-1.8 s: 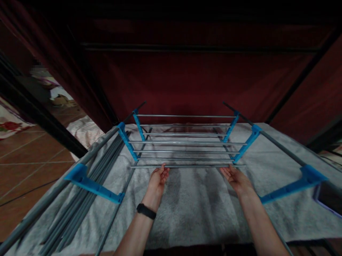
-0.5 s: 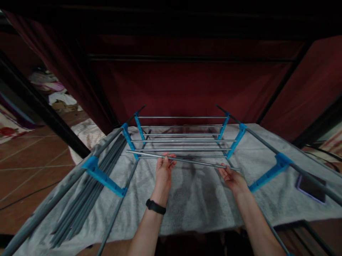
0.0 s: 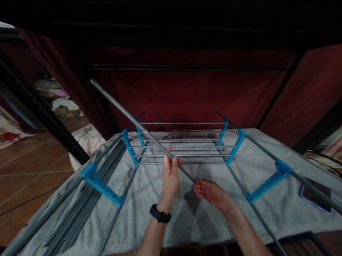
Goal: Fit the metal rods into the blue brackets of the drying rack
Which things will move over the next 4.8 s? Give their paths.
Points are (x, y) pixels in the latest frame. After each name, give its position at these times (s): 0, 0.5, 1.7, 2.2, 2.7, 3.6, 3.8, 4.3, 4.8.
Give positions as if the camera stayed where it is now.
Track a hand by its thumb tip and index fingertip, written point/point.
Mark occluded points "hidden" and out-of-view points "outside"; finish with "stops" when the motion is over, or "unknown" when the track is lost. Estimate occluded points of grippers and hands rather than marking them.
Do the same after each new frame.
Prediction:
grey metal rod: (163, 149) (194, 152) (187, 174) (190, 173) (189, 174) (193, 176) (192, 176) (190, 174) (187, 172)
left hand: (178, 158)/(172, 149) (184, 163)/(185, 156) (167, 179)/(172, 179) (170, 177)/(173, 177) (166, 178)/(171, 178) (167, 181)/(171, 182) (167, 181)/(171, 182) (172, 179)/(175, 178) (172, 176)/(175, 174)
right hand: (198, 181)/(196, 182) (214, 167)/(215, 166) (222, 168)/(224, 171) (213, 171)/(215, 170) (214, 174)/(215, 172) (216, 174)/(219, 173) (215, 174)/(218, 173) (215, 173)/(218, 173) (216, 169)/(217, 169)

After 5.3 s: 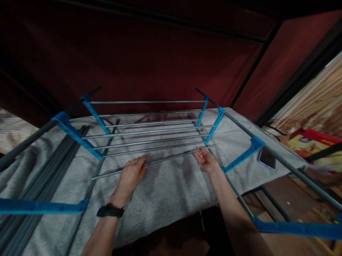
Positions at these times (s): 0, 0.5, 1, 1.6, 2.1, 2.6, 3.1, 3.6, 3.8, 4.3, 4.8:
grey metal rod: (162, 159) (166, 158) (165, 157) (166, 156) (166, 156) (169, 153) (171, 154) (169, 154) (168, 154) (170, 153) (169, 158)
left hand: (145, 166)/(147, 162) (134, 168)/(137, 166) (122, 168)/(124, 165) (112, 170)/(111, 168) (115, 168)/(115, 165) (116, 160)/(111, 157) (130, 159)/(125, 159) (141, 158)/(138, 159) (142, 158)/(139, 160) (152, 160)/(155, 162) (153, 166)/(159, 158)
right hand: (201, 150)/(202, 148) (207, 148)/(208, 147) (210, 149)/(210, 148) (212, 147)/(213, 150) (204, 151)/(206, 148) (202, 150)/(204, 149) (202, 151)/(204, 150) (198, 151)/(200, 147) (196, 150)/(199, 148) (194, 149)/(197, 149) (194, 150)/(197, 150)

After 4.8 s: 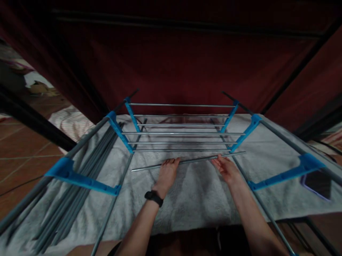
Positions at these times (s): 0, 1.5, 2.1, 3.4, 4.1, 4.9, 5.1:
grey metal rod: (191, 161) (188, 162) (188, 161) (180, 159) (181, 161) stops
left hand: (175, 166)/(181, 160) (183, 168)/(189, 163) (181, 168)/(189, 160) (177, 162)/(181, 159) (176, 165)/(184, 162) stops
right hand: (218, 157)/(221, 157) (220, 162)/(220, 158) (219, 160)/(219, 158) (219, 156)/(220, 154) (213, 157)/(216, 155) (210, 160)/(213, 158) (211, 160)/(213, 158)

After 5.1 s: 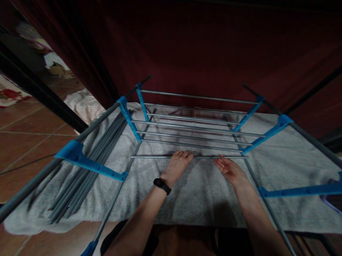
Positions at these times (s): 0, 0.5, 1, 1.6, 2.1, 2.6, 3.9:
grey metal rod: (190, 157) (190, 157) (190, 156) (189, 155) (189, 152) (195, 149) (198, 155)
left hand: (185, 161)/(192, 159) (184, 161)/(192, 158) (184, 162)/(193, 156) (185, 159)/(192, 155) (186, 155)/(189, 152) (188, 154)/(189, 150) (191, 160)/(198, 156)
right hand: (220, 159)/(222, 157) (220, 158)/(223, 157) (221, 158)/(223, 156) (222, 155)/(225, 156) (230, 151)/(232, 152) (242, 144)/(241, 149) (240, 146)/(243, 150)

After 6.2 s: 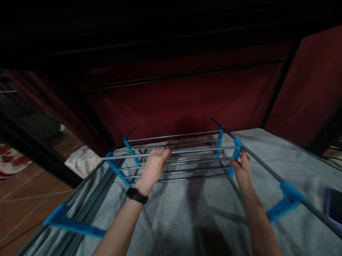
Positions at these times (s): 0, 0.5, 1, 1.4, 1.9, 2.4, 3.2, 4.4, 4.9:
grey metal rod: (174, 152) (173, 152) (169, 156) (175, 155) (171, 157) (170, 157) (176, 197) (178, 205) (178, 205)
left hand: (166, 156)/(170, 155) (164, 157)/(171, 155) (166, 158)/(171, 157) (169, 158)/(172, 156) (168, 161)/(172, 158) (169, 160)/(172, 158) (172, 202)/(179, 198) unknown

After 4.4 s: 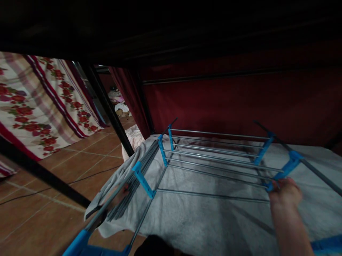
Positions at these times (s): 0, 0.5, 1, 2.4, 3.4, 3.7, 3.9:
grey metal rod: hidden (128, 146) hidden (210, 191) (218, 190) (217, 186) (217, 184)
right hand: (278, 180)/(288, 181) (266, 179)/(273, 172) (248, 174)/(249, 168) (257, 197)/(258, 194) (266, 200)/(266, 198) stops

